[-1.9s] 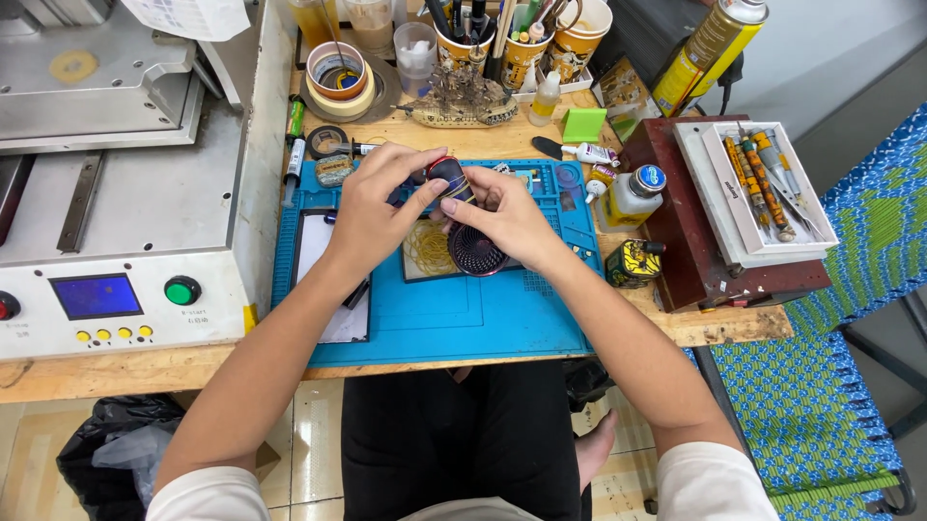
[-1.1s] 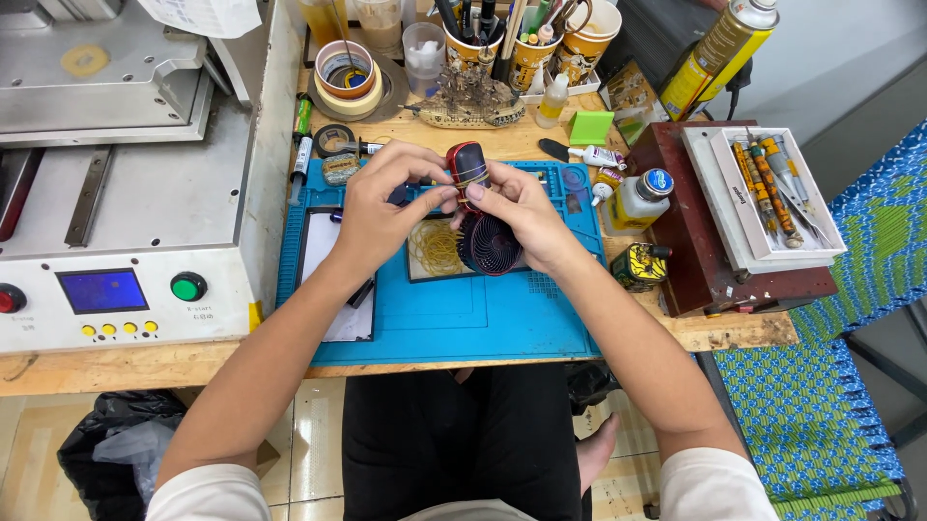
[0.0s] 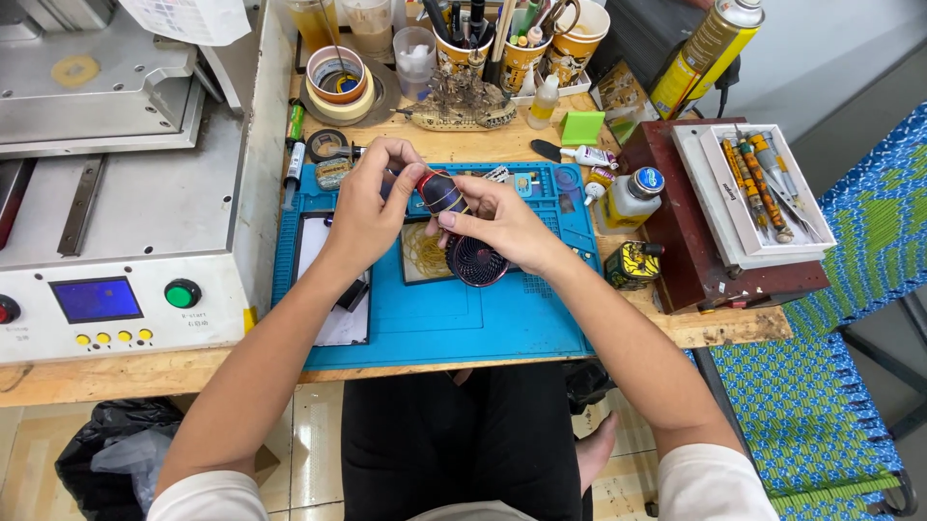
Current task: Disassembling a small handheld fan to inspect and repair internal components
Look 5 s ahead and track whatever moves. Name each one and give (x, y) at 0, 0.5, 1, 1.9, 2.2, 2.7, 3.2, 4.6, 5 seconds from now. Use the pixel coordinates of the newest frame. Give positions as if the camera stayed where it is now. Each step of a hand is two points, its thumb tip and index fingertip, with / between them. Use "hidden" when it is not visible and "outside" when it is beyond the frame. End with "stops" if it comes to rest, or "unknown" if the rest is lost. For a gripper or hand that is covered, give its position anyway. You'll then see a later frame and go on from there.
dark blue and red handheld fan: (461, 229) (463, 223) (467, 216) (488, 190) (502, 176) (497, 180) (491, 185) (460, 207) (460, 207)
yellow rubber band: (433, 184) (437, 171) (431, 164) (430, 173) (453, 241) (453, 237) (443, 240) hidden hidden
yellow rubber band: (449, 203) (453, 195) (460, 188) (486, 158) (504, 145) (498, 147) hidden (453, 180) (454, 180)
yellow rubber band: (453, 210) (457, 204) (464, 194) (486, 162) hidden hidden hidden (457, 193) (457, 193)
left hand: (418, 162)/(417, 167) (410, 159)/(410, 162) (417, 163)/(418, 167) (410, 158)/(407, 157) (458, 235)/(461, 228) (451, 233)/(462, 222) (438, 232)/(444, 224) (438, 180)/(436, 179) (436, 183)/(436, 184)
right hand: (441, 217)/(426, 188) (443, 212)/(429, 181) (452, 197)/(438, 178) (474, 168)/(467, 148) (493, 148)/(485, 143) (487, 151)/(478, 141) (481, 154)/(469, 149) (442, 212)/(437, 165) (442, 209)/(438, 163)

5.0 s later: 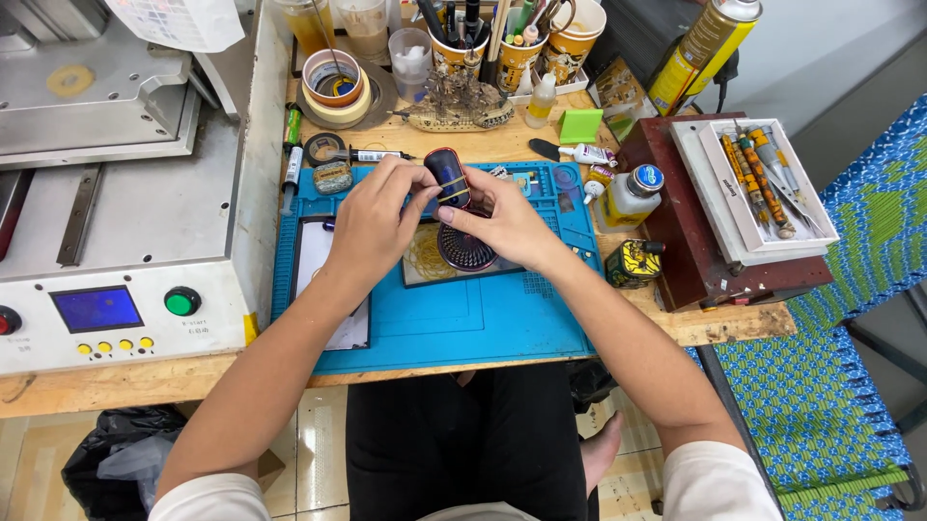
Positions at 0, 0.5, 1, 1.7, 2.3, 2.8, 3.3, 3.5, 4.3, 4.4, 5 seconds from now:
yellow rubber band: (450, 182) (447, 185) (448, 188) (449, 189) (439, 191) (448, 189) (446, 196) (447, 187) (447, 187) (444, 189) (432, 179)
yellow rubber band: (455, 195) (452, 198) (454, 201) (453, 201) (448, 204) (453, 203) (449, 210) (453, 206) (451, 201) (450, 205) (446, 214)
left hand: (433, 186)/(432, 187) (430, 186)/(430, 186) (431, 184)/(426, 183) (431, 190)/(430, 191) (413, 169)/(408, 173) (441, 190)/(427, 151) (436, 186)/(429, 157) (436, 186)/(420, 175) (431, 181)/(428, 182) (427, 179)/(422, 181) (408, 166)/(405, 171)
right hand: (439, 212)/(435, 166) (434, 213)/(430, 167) (432, 217)/(428, 169) (433, 218)/(429, 168) (432, 219)/(427, 170) (438, 220)/(426, 172) (450, 199)/(429, 182) (457, 192)/(432, 179) (455, 186)/(432, 179) (454, 187)/(431, 182) (447, 200)/(428, 195)

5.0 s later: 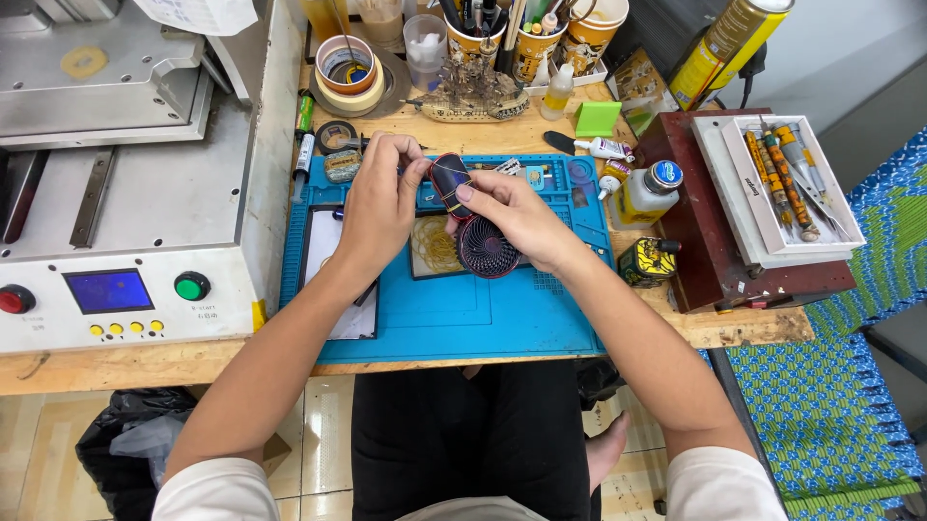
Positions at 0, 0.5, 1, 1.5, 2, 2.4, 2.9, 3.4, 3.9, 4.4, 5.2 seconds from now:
dark blue and red handheld fan: (471, 214) (472, 218) (475, 211) (478, 205) (476, 210) (481, 211) (483, 209) (477, 213) (475, 218) (465, 236) (479, 208)
yellow rubber band: (445, 169) (445, 171) (444, 164) (464, 184) (460, 191) (464, 189) (462, 185) (447, 178) (441, 176) (429, 168) (463, 187)
yellow rubber band: (458, 205) (459, 211) (463, 200) (468, 196) (466, 203) (473, 200) (474, 198) (467, 204) (465, 209) (452, 229) (468, 199)
left hand: (420, 155)/(417, 161) (424, 156)/(420, 164) (426, 161)/(424, 168) (427, 158)/(427, 147) (449, 178)/(441, 146) (452, 187)/(434, 157) (448, 180)/(447, 177) (427, 163)/(428, 169) (423, 157)/(423, 164) (414, 153)/(417, 158) (438, 168)/(425, 143)
right hand: (459, 191)/(440, 185) (457, 191)/(437, 188) (462, 185)/(444, 180) (471, 171)/(449, 172) (467, 179)/(446, 177) (473, 174)/(448, 192) (474, 169)/(452, 192) (466, 177)/(451, 198) (462, 186)/(441, 191) (448, 213)/(425, 206) (468, 174)/(448, 174)

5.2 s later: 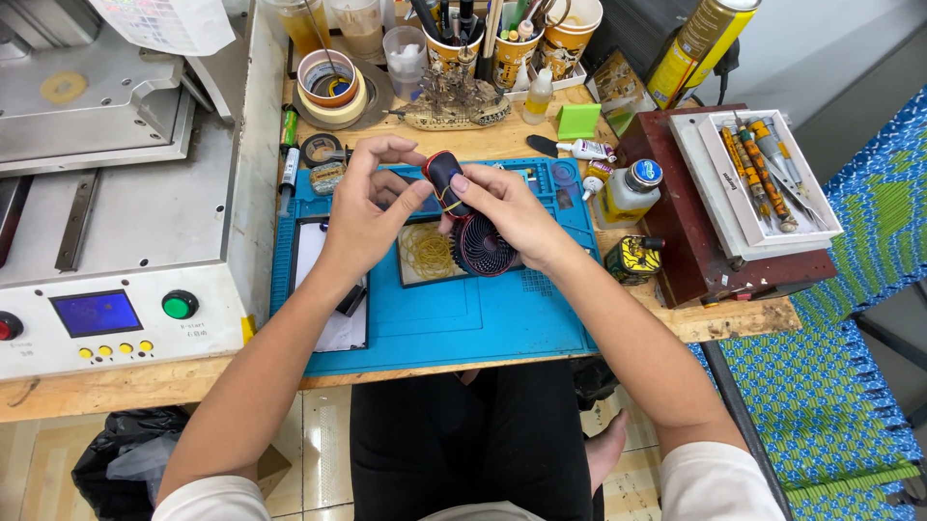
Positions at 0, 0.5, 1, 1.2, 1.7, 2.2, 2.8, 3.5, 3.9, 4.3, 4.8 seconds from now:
dark blue and red handheld fan: (465, 214) (468, 211) (466, 211) (464, 214) (463, 218) (462, 225) (479, 193) (462, 217) (458, 242) (494, 322) (500, 310)
yellow rubber band: (448, 194) (452, 190) (438, 182) (440, 185) (435, 179) (406, 170) (437, 236) hidden hidden hidden hidden
yellow rubber band: (453, 205) (458, 201) (456, 202) (453, 205) (450, 211) (450, 219) (470, 179) (463, 213) (459, 234) (500, 325) (504, 313)
left hand: (422, 176)/(408, 152) (449, 210)/(432, 186) (421, 182)/(419, 181) (426, 186)/(424, 188) (426, 181)/(422, 180) (397, 155)/(394, 159) (434, 233)/(434, 226) (453, 209)/(447, 190) (455, 229)/(459, 204) (492, 337)/(515, 305) (496, 325)/(521, 283)
right hand: (452, 181)/(433, 181) (458, 175)/(438, 174) (457, 178)/(438, 183) (451, 181)/(432, 183) (451, 184)/(433, 186) (444, 201)/(430, 208) (475, 153)/(456, 167) (459, 183)/(451, 154) (507, 141)/(450, 162) (431, 241)/(437, 253) (433, 236)/(432, 234)

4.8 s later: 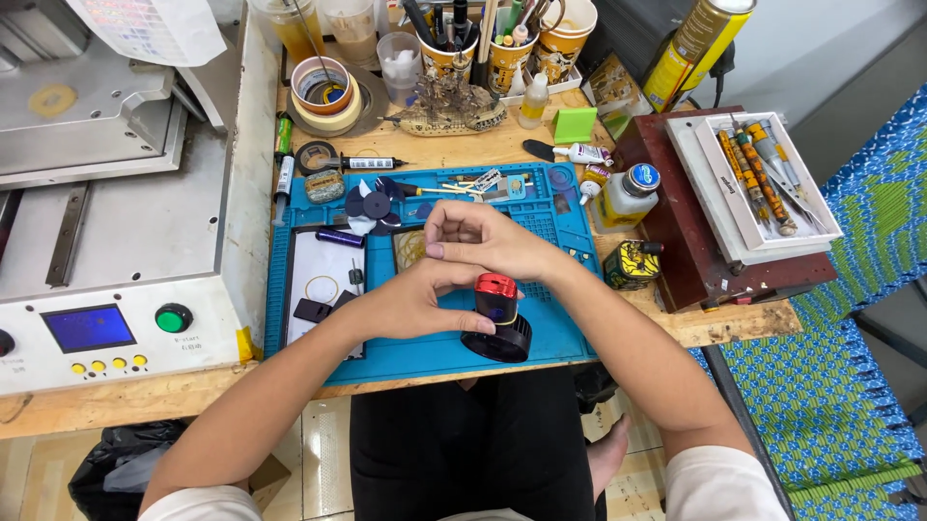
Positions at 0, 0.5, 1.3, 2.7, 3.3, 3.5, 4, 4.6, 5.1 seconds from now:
dark blue and red handheld fan: (497, 318) (502, 316) (485, 294) (491, 302) (489, 298) (489, 294) (437, 203) stops
yellow rubber band: (501, 321) (506, 319) (488, 288) (496, 300) (495, 295) (494, 290) (435, 188) stops
left hand: (492, 334)/(517, 291) (497, 331)/(521, 290) (480, 300)/(500, 260) (479, 308)/(500, 265) (478, 303)/(498, 258) (477, 299)/(494, 256) (423, 189)/(417, 167) (426, 195)/(421, 192) (426, 195)/(423, 195)
right hand: (427, 244)/(427, 243) (429, 249)/(427, 251) (434, 227)/(432, 235) (433, 235)/(437, 248) (432, 230)/(437, 245) (436, 224)/(440, 240) (431, 221)/(422, 175) (433, 225)/(432, 179) (431, 216)/(433, 176)

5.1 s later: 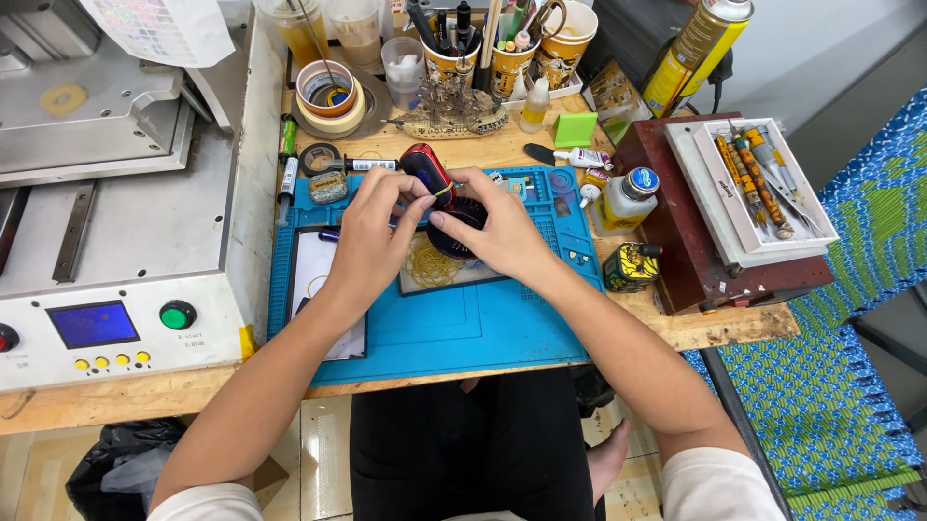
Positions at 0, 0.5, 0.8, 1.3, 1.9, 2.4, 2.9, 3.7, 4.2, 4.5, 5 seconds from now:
dark blue and red handheld fan: (443, 201) (448, 203) (449, 202) (449, 204) (452, 209) (458, 197) (445, 222) (463, 202) (447, 223) stops
yellow rubber band: (440, 191) (446, 194) (447, 194) (446, 192) (451, 196) (451, 187) (426, 188) (448, 189) (419, 185) (407, 191) (418, 175)
left hand: (429, 195)/(426, 195) (432, 198)/(428, 200) (432, 197)/(429, 201) (429, 199)/(427, 199) (439, 209)/(442, 208) (431, 208)/(433, 196) (399, 176)/(398, 175) (438, 204)/(438, 197) (384, 165)/(390, 168) (364, 157)/(377, 161) (392, 169)/(396, 172)
right hand: (433, 216)/(436, 176) (436, 215)/(435, 176) (438, 214)/(437, 177) (438, 204)/(439, 183) (444, 203)/(438, 189) (450, 190)/(447, 174) (439, 218)/(430, 201) (458, 185)/(447, 180) (435, 218)/(423, 199) (438, 218)/(423, 199) (443, 211)/(427, 194)

